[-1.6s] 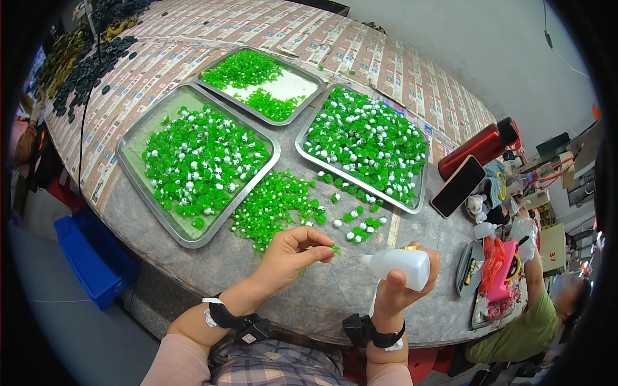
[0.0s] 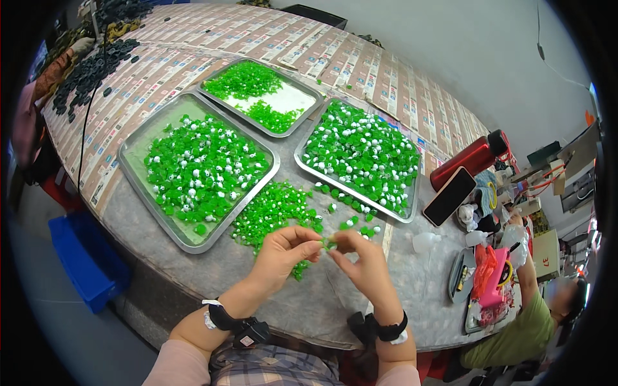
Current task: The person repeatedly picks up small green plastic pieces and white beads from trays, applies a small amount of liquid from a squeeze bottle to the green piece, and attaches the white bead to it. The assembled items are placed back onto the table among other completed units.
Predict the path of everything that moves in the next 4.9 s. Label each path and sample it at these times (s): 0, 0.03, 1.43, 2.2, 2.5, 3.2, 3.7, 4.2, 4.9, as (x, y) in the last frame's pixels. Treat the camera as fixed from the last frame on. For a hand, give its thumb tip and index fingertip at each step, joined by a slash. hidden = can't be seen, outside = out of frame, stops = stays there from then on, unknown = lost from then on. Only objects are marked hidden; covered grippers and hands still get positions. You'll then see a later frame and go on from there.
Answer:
translucent squeeze bottle: (423, 243) (423, 243) (423, 243) (423, 243) (423, 243) (423, 243) (423, 243) (425, 241) (393, 278)
small green plastic piece: (323, 244) (325, 244) (332, 255) (333, 266) (334, 265) hidden hidden hidden hidden
white bead with green base: (331, 245) (332, 245) (341, 256) (339, 265) (339, 264) hidden hidden hidden hidden
left hand: (315, 242)/(318, 238) (317, 244)/(319, 239) (325, 255)/(326, 251) (329, 269)/(327, 263) (328, 269)/(327, 263) (224, 186)/(210, 170) (327, 263)/(332, 255) (321, 253)/(329, 245) (326, 259)/(327, 256)
right hand: (333, 251)/(338, 240) (333, 255)/(337, 242) (343, 262)/(348, 250) (343, 267)/(339, 255) (342, 266)/(338, 257) (314, 265)/(319, 258) (336, 266)/(341, 264) (418, 239)/(429, 234) (371, 294)/(402, 265)

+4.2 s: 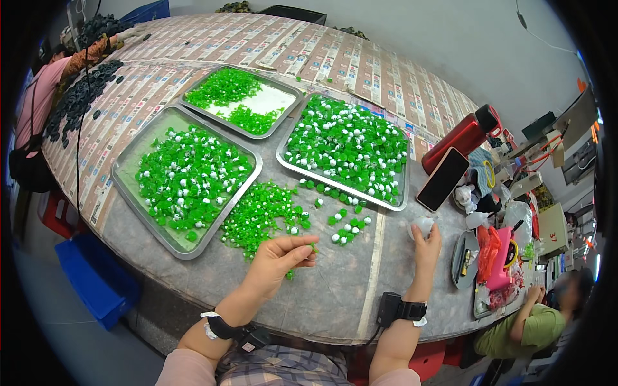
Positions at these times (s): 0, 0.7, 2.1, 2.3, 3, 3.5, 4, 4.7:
translucent squeeze bottle: (422, 228) (381, 269) (381, 267) (395, 260) (423, 228) stops
white bead with green base: hidden hidden hidden hidden hidden (336, 239) (323, 256) (324, 255)
right hand: (414, 227)/(425, 220) (356, 287)/(389, 255) (367, 278)/(391, 254) (392, 266)/(408, 250) (422, 219)/(431, 209) (336, 244)/(340, 237) (329, 260)/(326, 248) (330, 260)/(331, 249)

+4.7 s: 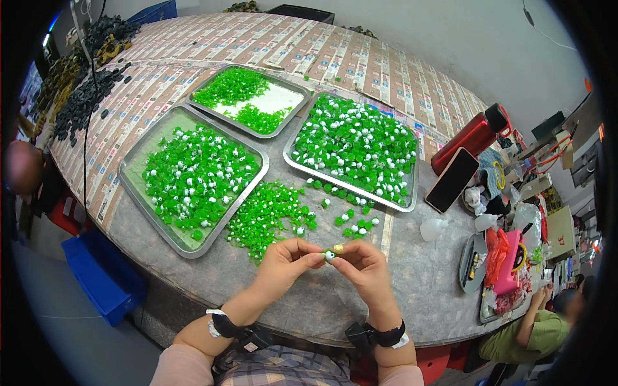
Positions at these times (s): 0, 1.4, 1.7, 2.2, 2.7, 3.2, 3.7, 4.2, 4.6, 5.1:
bunch of white beads with green bases: (351, 216) (347, 216) (347, 208) (345, 208) (341, 209) (346, 246) (337, 240) stops
left hand: (318, 255)/(320, 252) (320, 205)/(311, 191) (340, 213)/(331, 185) (338, 216)/(334, 190) (338, 215)/(339, 189) (341, 253)/(348, 219) (294, 218)/(298, 211) (310, 221)/(310, 215) (316, 219)/(316, 215) (315, 225)/(312, 219)
right hand: (336, 261)/(337, 250) (353, 227)/(366, 206) (343, 226)/(361, 199) (340, 224)/(356, 195) (334, 216)/(349, 193) (357, 222)/(348, 210) (380, 218)/(360, 206) (376, 219)/(360, 212) (373, 220)/(356, 214) (369, 220)/(354, 216)

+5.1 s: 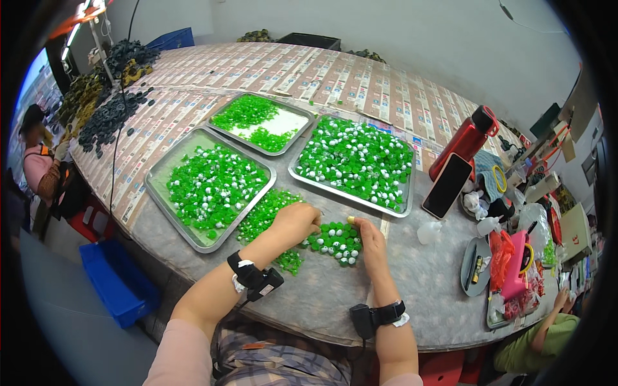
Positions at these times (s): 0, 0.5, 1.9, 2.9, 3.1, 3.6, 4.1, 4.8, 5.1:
translucent squeeze bottle: (429, 233) (429, 233) (429, 233) (432, 235) (432, 222) (374, 253) (360, 255) stops
small green plastic piece: hidden hidden (330, 251) (316, 249) (312, 248) (319, 254) stops
left hand: (317, 230)/(314, 225) (313, 222)/(309, 218) (326, 253)/(327, 252) (308, 246)/(312, 244) (304, 244)/(309, 242) (312, 249)/(316, 250) (314, 251)/(318, 253) (313, 250)/(317, 255) (315, 253)/(316, 248)
right hand: (364, 224)/(352, 222) (367, 223)/(354, 221) (333, 250)/(331, 243) (428, 232)/(436, 228) (428, 221)/(431, 215) (362, 265)/(391, 242) (343, 266)/(376, 246) (352, 262)/(384, 245) (355, 265)/(383, 246)

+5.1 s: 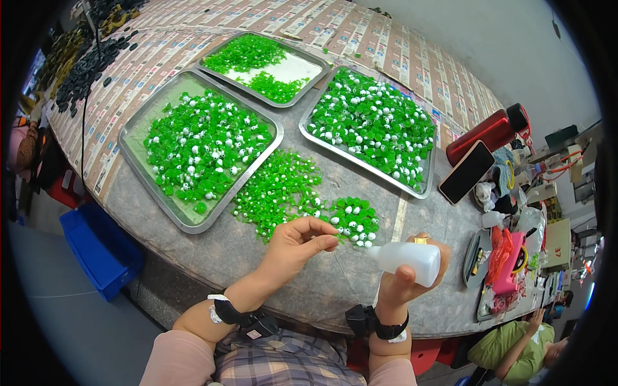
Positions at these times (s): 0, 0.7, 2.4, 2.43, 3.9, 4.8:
translucent squeeze bottle: (408, 261) (451, 204) (438, 218) stops
small green plastic piece: (341, 237) (336, 235) (343, 251) (344, 249) hidden hidden
left hand: (332, 239)/(334, 233) (329, 235)/(331, 230) (336, 249)/(337, 243) (335, 247)/(336, 241) (266, 175)/(270, 166) (326, 204)/(325, 199)
right hand: (399, 274)/(421, 245) (446, 210)/(457, 202) (354, 246)/(350, 237) (355, 245)/(352, 235) (454, 220)/(457, 209) (470, 224)/(475, 217)

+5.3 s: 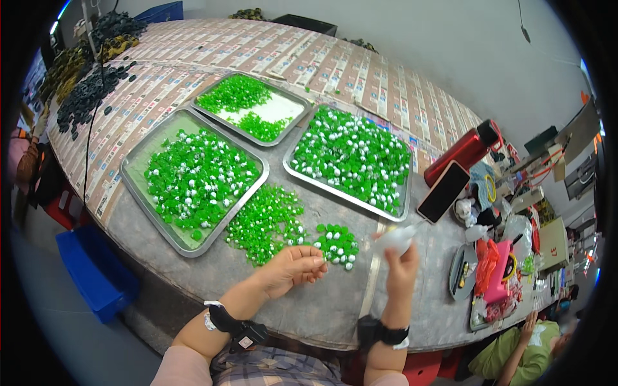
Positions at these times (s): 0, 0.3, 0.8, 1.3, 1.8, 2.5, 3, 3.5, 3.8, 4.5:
translucent squeeze bottle: (397, 239) (340, 268) (336, 271) (413, 270) (387, 279) (388, 279) (391, 281) (415, 256) (421, 235) (415, 237)
small green plastic piece: hidden (322, 251) (322, 248) (330, 263) (330, 269) (331, 268) (331, 268) (324, 261) (315, 249) (318, 253)
left hand: (320, 258)/(322, 262) (319, 254)/(322, 258) (315, 250)/(321, 247) (321, 262)/(327, 258) (324, 266)/(327, 264) (323, 265)/(326, 268) (324, 268)/(324, 264) (316, 261)/(317, 256) (307, 248)/(308, 242) (312, 252)/(312, 247)
right hand: (388, 247)/(391, 233) (331, 278)/(335, 255) (320, 282)/(331, 258) (412, 282)/(425, 261) (380, 291)/(396, 274) (380, 291)/(400, 269) (386, 294)/(401, 270) (415, 259)/(424, 251) (417, 236)/(427, 228) (352, 272)/(353, 265)

